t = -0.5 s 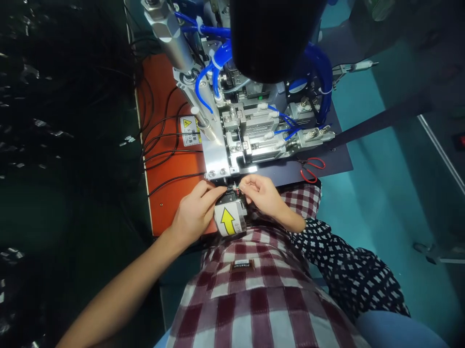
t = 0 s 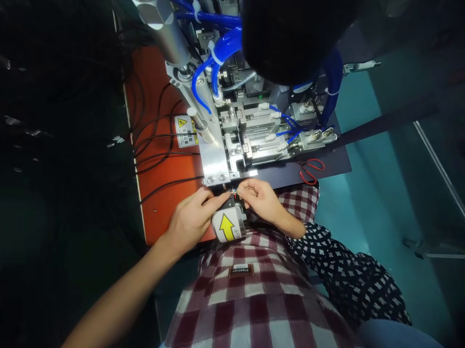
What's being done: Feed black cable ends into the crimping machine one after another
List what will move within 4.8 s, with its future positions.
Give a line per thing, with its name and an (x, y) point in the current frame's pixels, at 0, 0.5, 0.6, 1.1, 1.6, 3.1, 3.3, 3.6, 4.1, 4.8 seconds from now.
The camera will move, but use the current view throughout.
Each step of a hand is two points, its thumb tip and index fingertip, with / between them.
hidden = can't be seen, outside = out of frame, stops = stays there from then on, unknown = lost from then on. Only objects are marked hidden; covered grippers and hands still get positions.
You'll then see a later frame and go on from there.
right hand: (236, 190)/(239, 193) (236, 190)/(240, 193) (236, 190)/(239, 193) (236, 190)/(239, 194) (238, 190)/(240, 194) (240, 187)/(240, 191) (233, 189)/(234, 191) (237, 188)/(238, 192) (235, 200)/(237, 201) (241, 193)/(242, 197)

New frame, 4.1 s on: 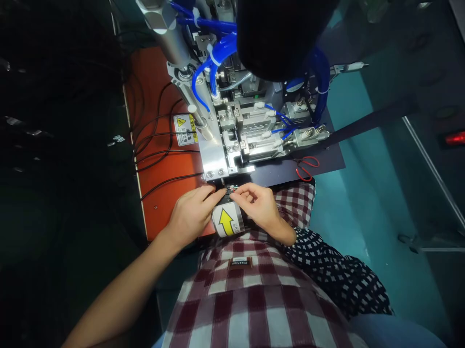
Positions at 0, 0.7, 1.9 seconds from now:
right hand: (234, 195)/(236, 197) (240, 189)/(240, 193) (235, 183)/(238, 189)

